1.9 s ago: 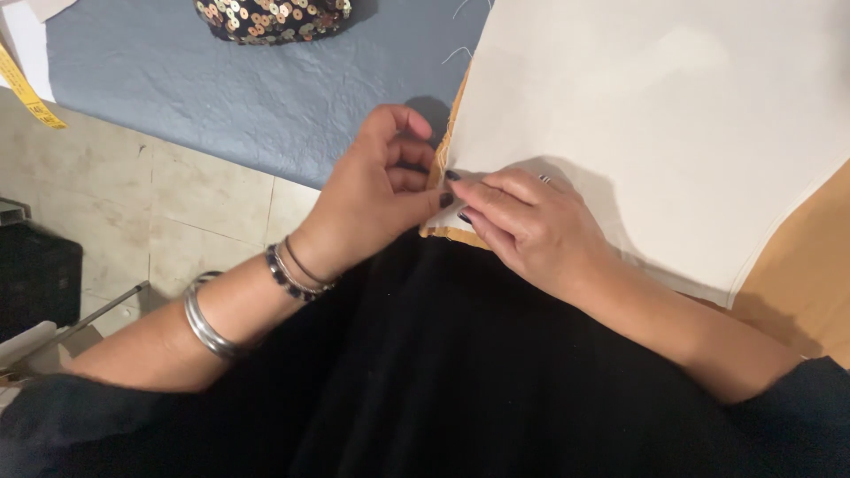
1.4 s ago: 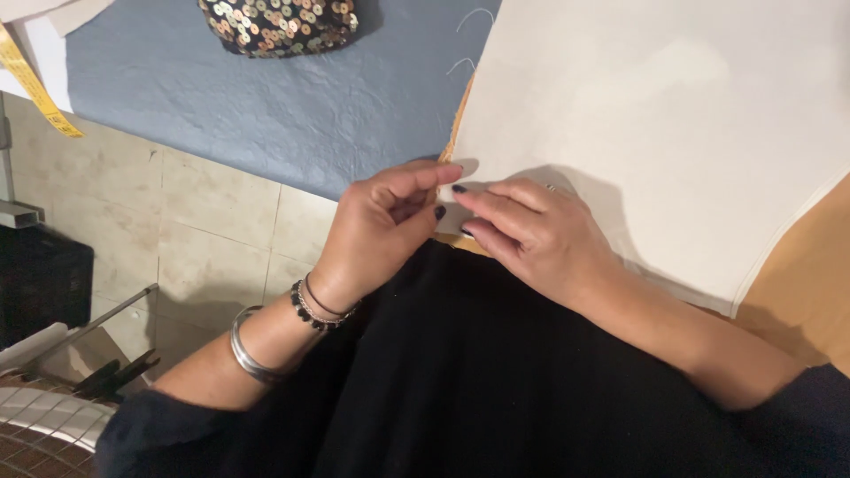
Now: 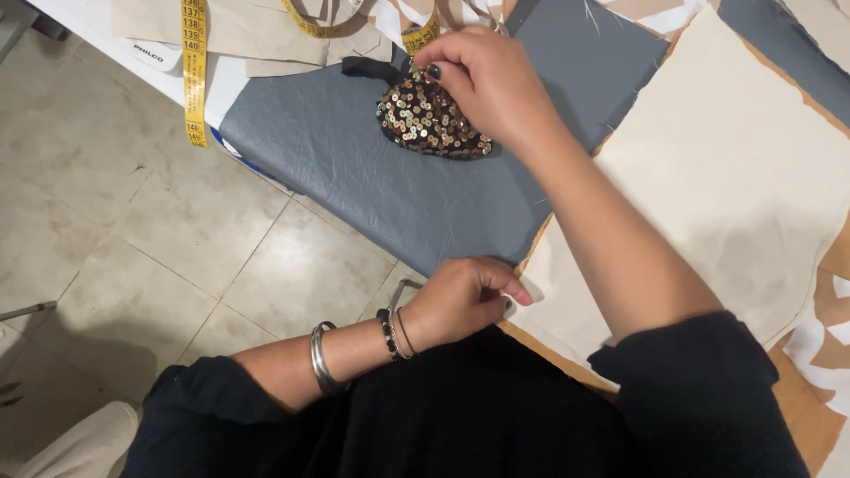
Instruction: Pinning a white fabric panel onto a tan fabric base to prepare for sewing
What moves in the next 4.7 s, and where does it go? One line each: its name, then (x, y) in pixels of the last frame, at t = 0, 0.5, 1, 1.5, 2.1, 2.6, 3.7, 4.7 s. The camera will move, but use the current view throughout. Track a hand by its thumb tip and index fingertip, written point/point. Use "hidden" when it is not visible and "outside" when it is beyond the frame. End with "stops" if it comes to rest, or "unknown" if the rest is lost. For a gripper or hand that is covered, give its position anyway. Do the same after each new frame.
white fabric panel: (697, 199) (695, 230) (662, 252) (659, 252) (658, 260) (668, 262) (712, 203) (685, 194)
left hand: (497, 303)/(528, 302) (501, 302)/(531, 275) (503, 297)/(531, 266) (506, 293)/(535, 267) (509, 296)/(534, 269) (507, 291)/(531, 275) (518, 291)/(529, 269) (512, 280)/(528, 263)

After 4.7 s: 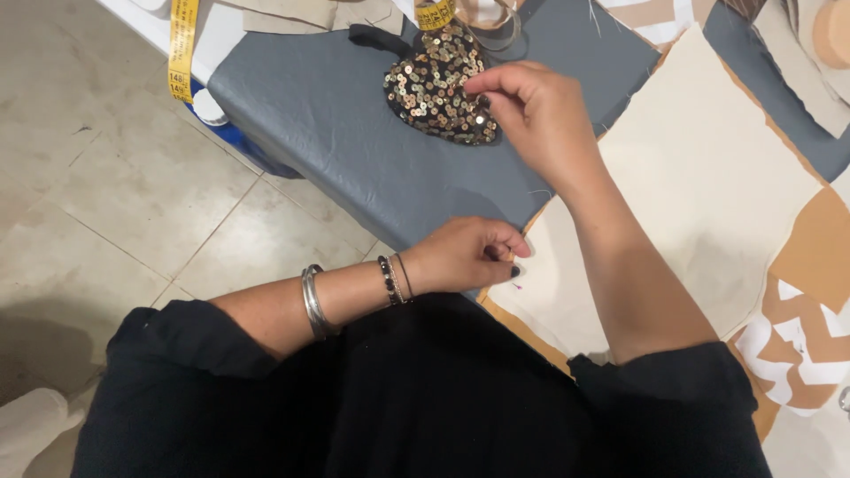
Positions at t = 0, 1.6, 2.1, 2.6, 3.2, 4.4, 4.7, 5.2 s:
white fabric panel: (684, 199) (702, 228) (659, 243) (663, 232) (669, 225) (672, 221) (678, 227) (681, 231)
silver sewing pin: hidden hidden (689, 148) (674, 162) (662, 157) (642, 155) (648, 159) (647, 159)
left hand: (511, 273)/(526, 257) (522, 246)/(522, 223) (579, 194)/(576, 159) (612, 152)/(643, 129) (611, 155)/(644, 95) (589, 152)/(606, 121) (582, 149)/(589, 124) (597, 173)/(590, 132)
right hand: (492, 99)/(468, 89) (522, 113)/(514, 125) (690, 153)/(683, 144) (681, 167)/(671, 156) (678, 155)/(664, 150) (651, 163)/(641, 155) stops

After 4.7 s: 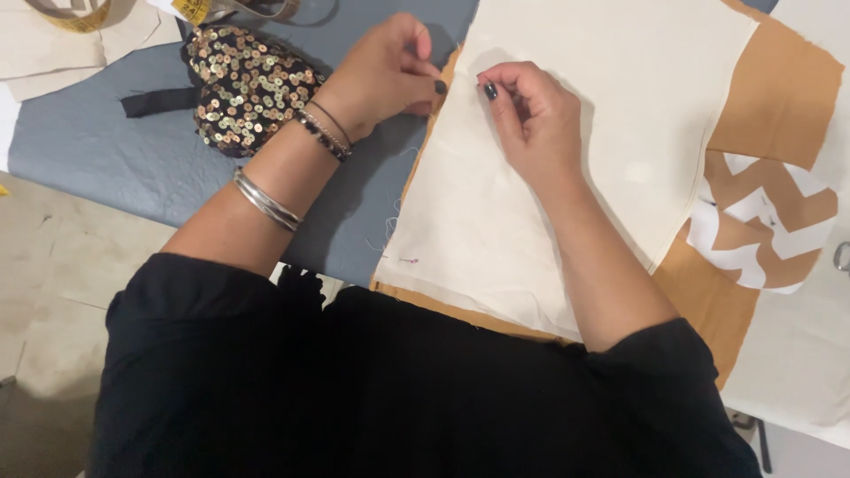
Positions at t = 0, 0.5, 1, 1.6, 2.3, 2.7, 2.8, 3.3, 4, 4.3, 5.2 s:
silver sewing pin: (478, 84) (476, 83) (467, 100) (465, 106) (461, 109) (464, 107) (464, 106) (471, 112) stops
left hand: (434, 89)/(425, 60) (455, 112)/(428, 68) (435, 104)/(421, 70) (444, 103)/(422, 74) (453, 104)/(432, 80) (438, 105)/(430, 72) (440, 106)/(428, 75) (437, 94)/(432, 69) outside outside outside
right hand: (498, 89)/(484, 83) (496, 87)/(484, 84) (489, 108)/(478, 99) (486, 120)/(474, 115) (477, 113)/(474, 116) (486, 114)/(479, 114) (481, 111)/(478, 114) (463, 119)/(472, 99) (496, 103)/(498, 89) (499, 98)/(502, 86) outside

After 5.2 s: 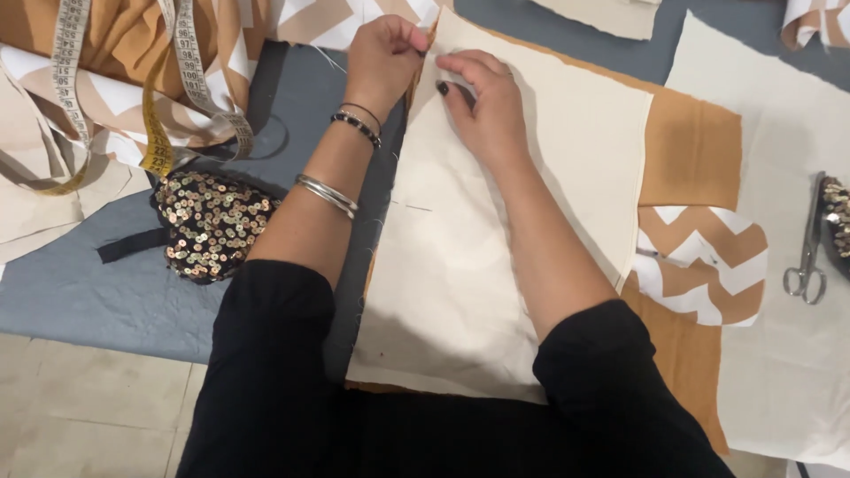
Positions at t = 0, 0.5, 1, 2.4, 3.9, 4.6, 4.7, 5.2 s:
silver sewing pin: hidden hidden hidden (157, 257) (440, 65) stops
left hand: (410, 59)/(423, 50) (419, 72)/(433, 30) (414, 67)/(433, 58) (420, 80)/(434, 52) (419, 65)/(429, 30) (426, 70)/(398, 75) (426, 66)/(416, 67) (424, 65)/(436, 35)
right hand: (449, 85)/(439, 62) (451, 84)/(442, 52) (447, 82)/(439, 50) (178, 248)/(161, 250) (452, 70)/(449, 66) (446, 75)/(441, 78) (448, 74)/(442, 73) (448, 72)/(447, 71)

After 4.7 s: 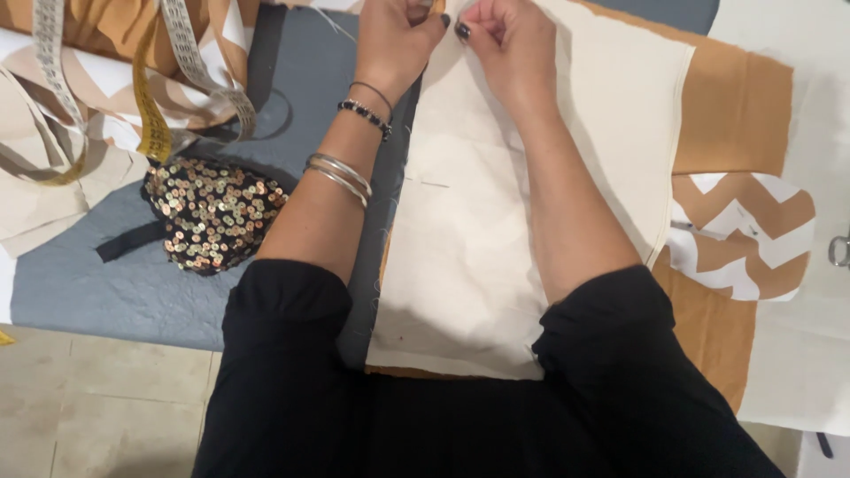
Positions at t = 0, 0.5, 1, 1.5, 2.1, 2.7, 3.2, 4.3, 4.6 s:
white fabric panel: (529, 193) (529, 194) (525, 194) (528, 198) (519, 218) stops
silver sewing pin: (454, 21) (459, 21) (457, 3) (455, 22) (453, 44) (453, 44) hidden hidden hidden
left hand: (442, 20)/(432, 21) (440, 20)/outside (430, 15)/outside (443, 85)/(424, 40) (432, 98)/(422, 78) (397, 107)/(400, 91) (403, 129)/(390, 108) (391, 158)/(378, 132) (397, 155)/(386, 161)
right hand: (468, 28)/(461, 27) (467, 26)/(467, 24) (456, 29)/(466, 11) (462, 21)/(468, 3) (467, 104)/(458, 84) (458, 126)/(443, 108) (435, 134)/(424, 104) (425, 138)/(422, 105) (412, 156)/(420, 100)

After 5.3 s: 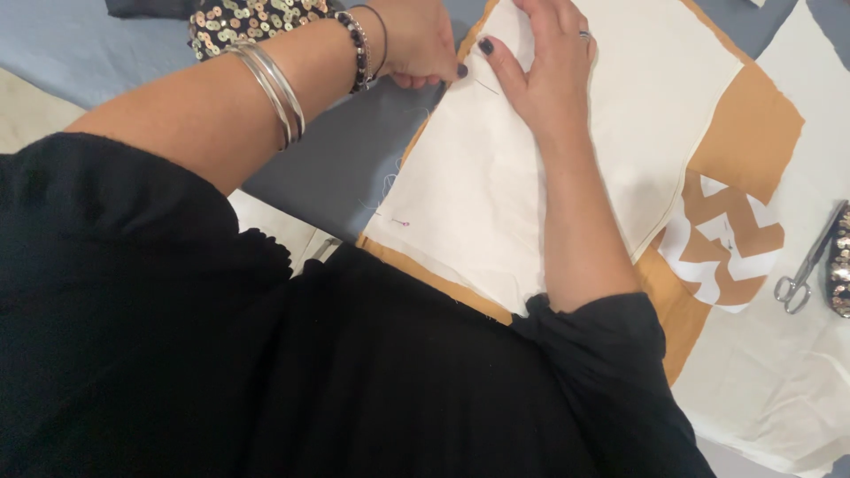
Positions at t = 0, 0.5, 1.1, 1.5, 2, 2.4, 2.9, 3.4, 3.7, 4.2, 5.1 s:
left hand: (461, 70)/(438, 83) (445, 84)/(428, 102) (450, 102)/(430, 115) (427, 99)/(416, 115) (426, 101)/(413, 113) (415, 98)/(408, 109) (389, 244)/(393, 232) (374, 243)/(385, 235) (361, 248)/(379, 238) (369, 249)/(389, 243) (307, 226)/(320, 213)
right hand: (489, 39)/(519, 2) (513, 37)/(513, 25) (444, 167)/(461, 99) (443, 169)/(456, 100) (433, 166)/(446, 99) (440, 165)/(431, 130) (409, 191)/(418, 155) (404, 258)/(409, 165) (450, 299)/(446, 235) (545, 356)/(548, 319) (778, 257)/(770, 245)

